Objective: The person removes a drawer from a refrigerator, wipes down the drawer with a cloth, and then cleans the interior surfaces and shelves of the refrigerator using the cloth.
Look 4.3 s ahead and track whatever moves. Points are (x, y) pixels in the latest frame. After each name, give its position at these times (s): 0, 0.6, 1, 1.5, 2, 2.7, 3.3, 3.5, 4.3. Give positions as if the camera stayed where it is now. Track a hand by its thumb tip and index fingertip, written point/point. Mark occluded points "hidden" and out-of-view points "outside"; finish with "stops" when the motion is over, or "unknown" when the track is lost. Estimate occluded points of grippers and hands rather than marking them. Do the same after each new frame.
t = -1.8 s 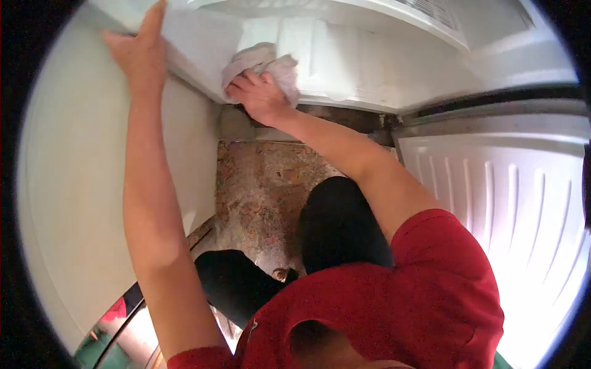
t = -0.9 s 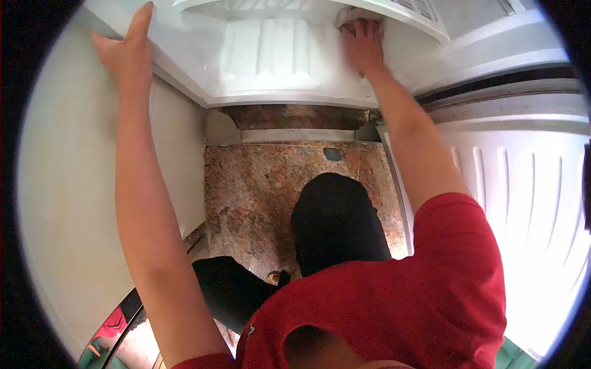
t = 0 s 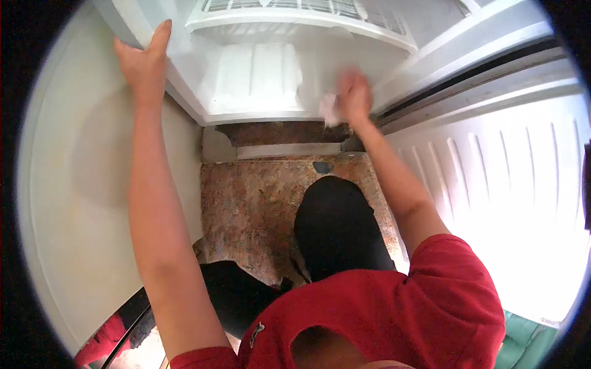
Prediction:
pale gray cleaning cloth: (332, 107) (341, 49) (315, 94) (315, 45) (302, 101) (315, 55) (311, 71) (309, 68) (316, 69)
left hand: (172, 18)/(135, 23) (169, 25)/(133, 33) (165, 27)/(127, 35) (169, 25)/(130, 32) (169, 21)/(130, 30) (164, 26)/(126, 34) (163, 26)/(125, 35) (160, 27)/(118, 40) (153, 34)/(110, 47)
right hand: (341, 75)/(344, 76) (315, 62)/(325, 55) (310, 102)/(317, 93) (297, 61)/(301, 44) (304, 115)/(304, 103) (288, 55)/(293, 40) (300, 47)/(298, 43) (297, 42)/(297, 40) (307, 63)/(309, 52)

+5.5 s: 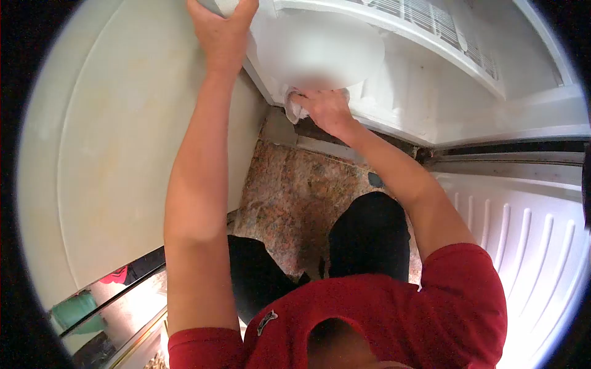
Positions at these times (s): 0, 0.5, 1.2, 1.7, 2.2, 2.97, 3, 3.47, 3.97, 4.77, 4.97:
pale gray cleaning cloth: (303, 101) (324, 20) (256, 24) (205, 13) (283, 94) (300, 96) (298, 97) (302, 104) (308, 77) (317, 37) (341, 38)
right hand: (310, 105)/(298, 94) (289, 34)/(290, 8) (242, 49)/(240, 13) (226, 23)/(208, 10) (284, 114)/(276, 106) (295, 106)/(300, 93) (296, 108)/(302, 95) (305, 105)/(305, 92) unknown

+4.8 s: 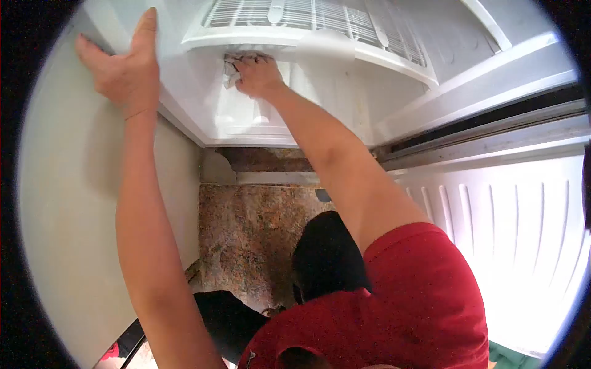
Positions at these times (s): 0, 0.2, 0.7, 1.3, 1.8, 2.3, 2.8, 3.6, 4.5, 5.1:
pale gray cleaning cloth: (236, 68) (260, 64) (334, 71) (343, 71) (348, 85) (337, 135) (336, 75) (344, 135) (377, 144) (335, 115)
left hand: (160, 12)/(85, 38) (163, 9)/(88, 33) (165, 14)/(95, 27) (168, 17)/(99, 25) (276, 151)/(278, 121) (276, 147)/(276, 118) (279, 147)/(277, 118) (276, 144)/(277, 118) (274, 149)/(275, 118) (277, 150)/(276, 118)
right hand: (244, 79)/(241, 63) (275, 75)/(268, 62) (336, 80)/(338, 77) (344, 84)/(345, 76) (340, 89)/(344, 85) (344, 129)/(344, 118) (342, 88)/(345, 80) (349, 151)/(351, 134) (384, 130)/(375, 123) (349, 77)/(373, 65)

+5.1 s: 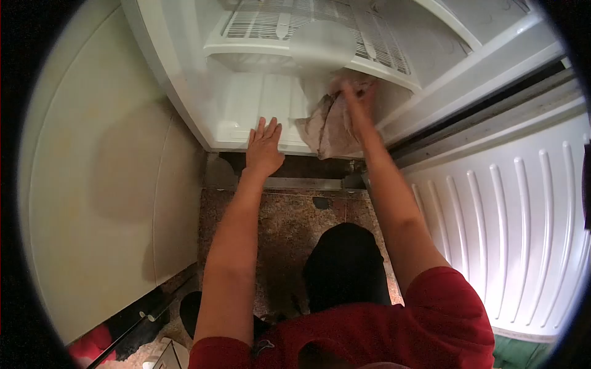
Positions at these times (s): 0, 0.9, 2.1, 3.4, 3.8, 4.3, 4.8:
pale gray cleaning cloth: (332, 122) (277, 106) (299, 98) (265, 83) (317, 117) (313, 98) (335, 113)
left hand: (279, 154)/(279, 125) (258, 159)/(252, 129) (257, 159)/(250, 131) (255, 158)/(251, 131) stops
right hand: (345, 88)/(366, 77) (278, 85)/(275, 69) (301, 95)/(299, 83) (261, 86)/(260, 79) (306, 101)/(307, 94) (300, 82)/(293, 79) (328, 96)/(324, 95)

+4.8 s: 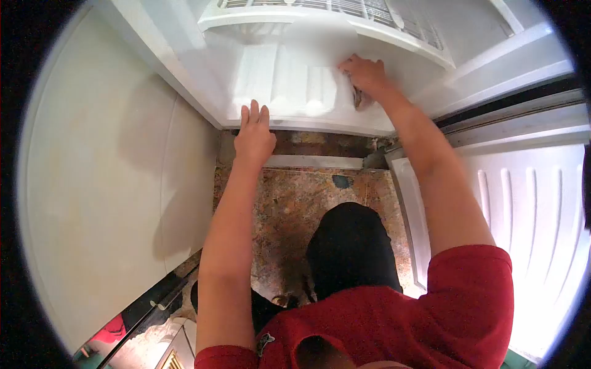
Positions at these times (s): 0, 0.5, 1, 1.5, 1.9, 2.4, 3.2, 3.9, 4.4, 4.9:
pale gray cleaning cloth: (358, 89) (359, 85) (365, 98) (349, 56) (341, 62) (306, 12) (229, 23) (287, 34) (346, 56) (295, 73)
right hand: (350, 70)/(345, 68) (359, 62)/(357, 54) (365, 82)/(356, 70) (376, 37)/(388, 32) (357, 57)/(360, 55) (285, 24)/(282, 7) (222, 13)/(228, 1) outside (361, 38)/(370, 37) (298, 76)/(310, 74)

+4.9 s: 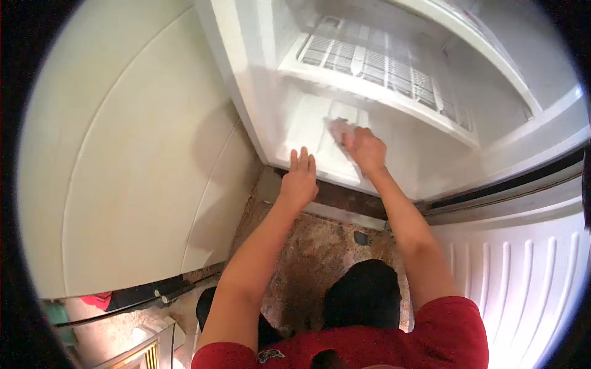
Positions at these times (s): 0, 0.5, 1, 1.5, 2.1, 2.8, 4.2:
pale gray cleaning cloth: (344, 133) (289, 130) (434, 75) (437, 36) (387, 19) (434, 40) (359, 142)
left hand: (311, 187)/(310, 157) (311, 190)/(308, 169) (307, 122)/(311, 95) (330, 86)/(323, 60) (332, 86)/(327, 61) (333, 85)/(328, 58) (346, 87)/(344, 63)
right hand: (346, 136)/(356, 137) (282, 129)/(290, 113) (478, 77)/(460, 61) (452, 4)/outside (386, 11)/(385, 6) (434, 45)/(437, 33) (331, 167)/(331, 152)

